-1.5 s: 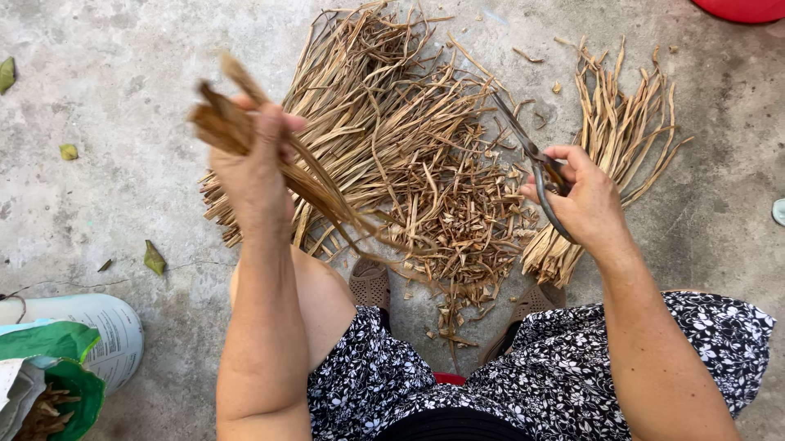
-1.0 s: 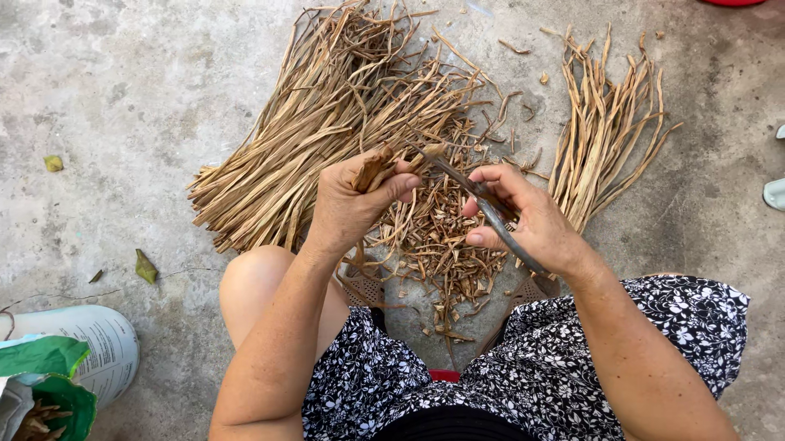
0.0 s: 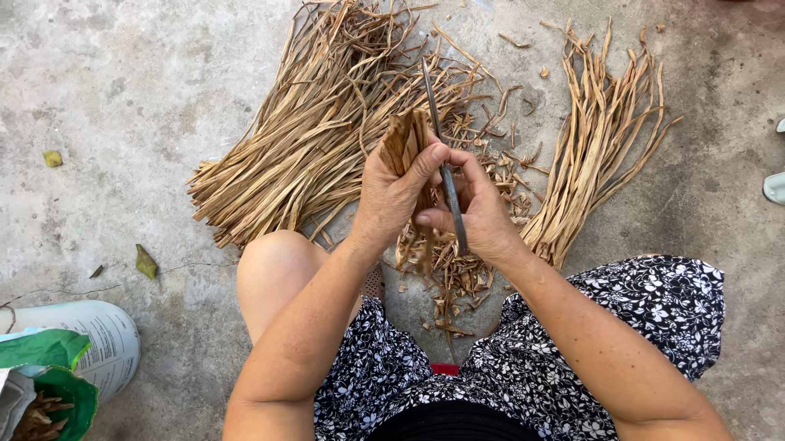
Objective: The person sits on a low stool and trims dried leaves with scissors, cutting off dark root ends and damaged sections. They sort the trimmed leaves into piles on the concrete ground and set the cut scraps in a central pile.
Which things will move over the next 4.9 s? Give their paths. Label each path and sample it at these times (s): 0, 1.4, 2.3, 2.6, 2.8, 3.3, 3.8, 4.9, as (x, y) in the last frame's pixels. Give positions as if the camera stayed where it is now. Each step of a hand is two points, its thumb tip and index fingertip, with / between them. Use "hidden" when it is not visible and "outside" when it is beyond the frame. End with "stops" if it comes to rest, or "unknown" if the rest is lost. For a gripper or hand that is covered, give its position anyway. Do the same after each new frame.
metal scissors: (444, 165) (498, 150) (507, 163) (463, 267) (435, 277) (420, 303) (497, 192) (523, 168)
handful of dried leaves: (411, 165) (402, 175) (448, 207) (401, 185) (394, 189) (390, 193) (384, 161) (328, 169)
left hand: (441, 151)/(439, 148) (437, 156)/(433, 157) (401, 125)/(442, 125) (372, 99)/(397, 95) (378, 103)/(402, 100) (383, 116)/(404, 117) (408, 153)/(424, 147) (336, 147)/(367, 138)
right hand: (419, 220)/(435, 160) (452, 204)/(469, 144) (462, 225)/(471, 187) (438, 279)/(432, 248) (437, 292)/(426, 269) (445, 323)/(422, 294) (485, 239)/(495, 181) (514, 204)/(498, 175)

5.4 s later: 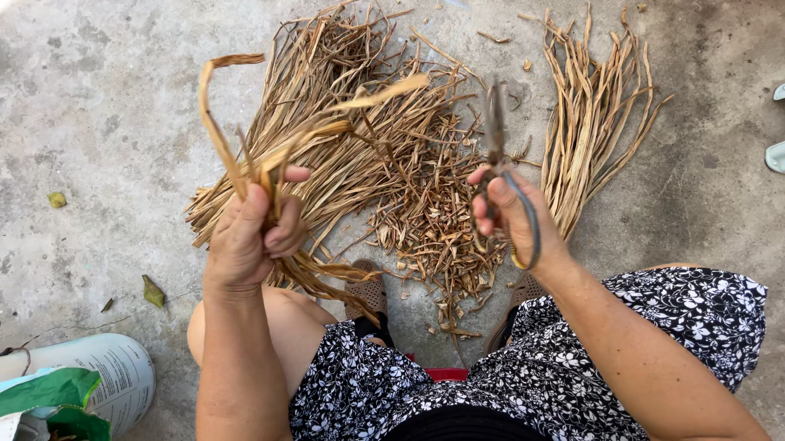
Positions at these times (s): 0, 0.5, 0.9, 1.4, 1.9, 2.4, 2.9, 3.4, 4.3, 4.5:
metal scissors: (499, 169) (426, 219) (428, 192) (420, 208) (443, 189) (403, 221) (408, 256) (422, 193) (416, 230) (447, 191)
handful of dried leaves: (264, 202) (240, 213) (238, 213) (235, 220) (230, 223) (252, 218) (241, 217) (273, 215) (371, 187) (421, 169)
left hand: (251, 186)/(302, 170) (208, 206)/(266, 189) (208, 207)/(266, 194) (202, 215)/(259, 206) (197, 217)/(252, 210) (227, 208)/(281, 202) (212, 208)/(265, 201) (255, 216)/(309, 215) (323, 115)/(360, 103) (382, 129)/(375, 90)
right hand: (492, 186)/(474, 187) (433, 221)/(413, 239) (441, 189)/(414, 210) (435, 201)/(405, 226) (442, 192)/(427, 213) (420, 220)/(390, 248) (410, 251)/(399, 273) (447, 189)/(404, 212) (384, 248)/(386, 210) (409, 207)/(417, 177)

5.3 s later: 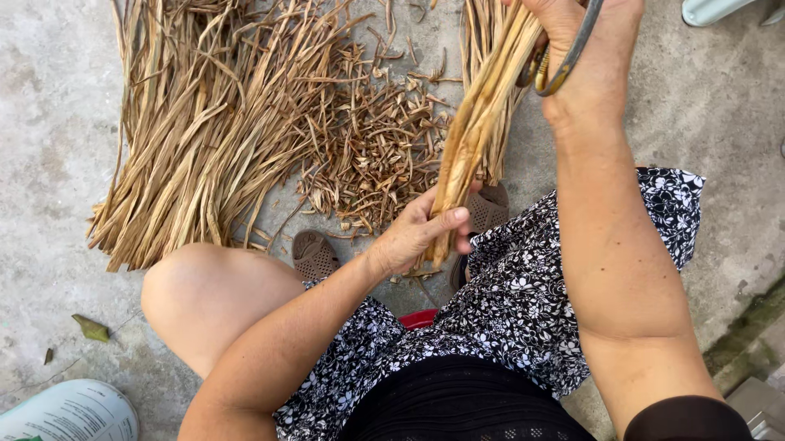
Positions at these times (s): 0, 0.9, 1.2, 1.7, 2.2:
metal scissors: (567, 43) (753, 12) (738, 31) (738, 37) (689, 1)
handful of dried leaves: (478, 123) (489, 27) (491, 7) (480, 57) hidden
left hand: (465, 212)/(477, 186) outside (520, 80)/(505, 94) (495, 156)/(475, 143) (414, 152)/(405, 138)
right hand: outside (702, 38)/outside (686, 70)/(734, 12) (685, 78)/(734, 19) (642, 38)/outside

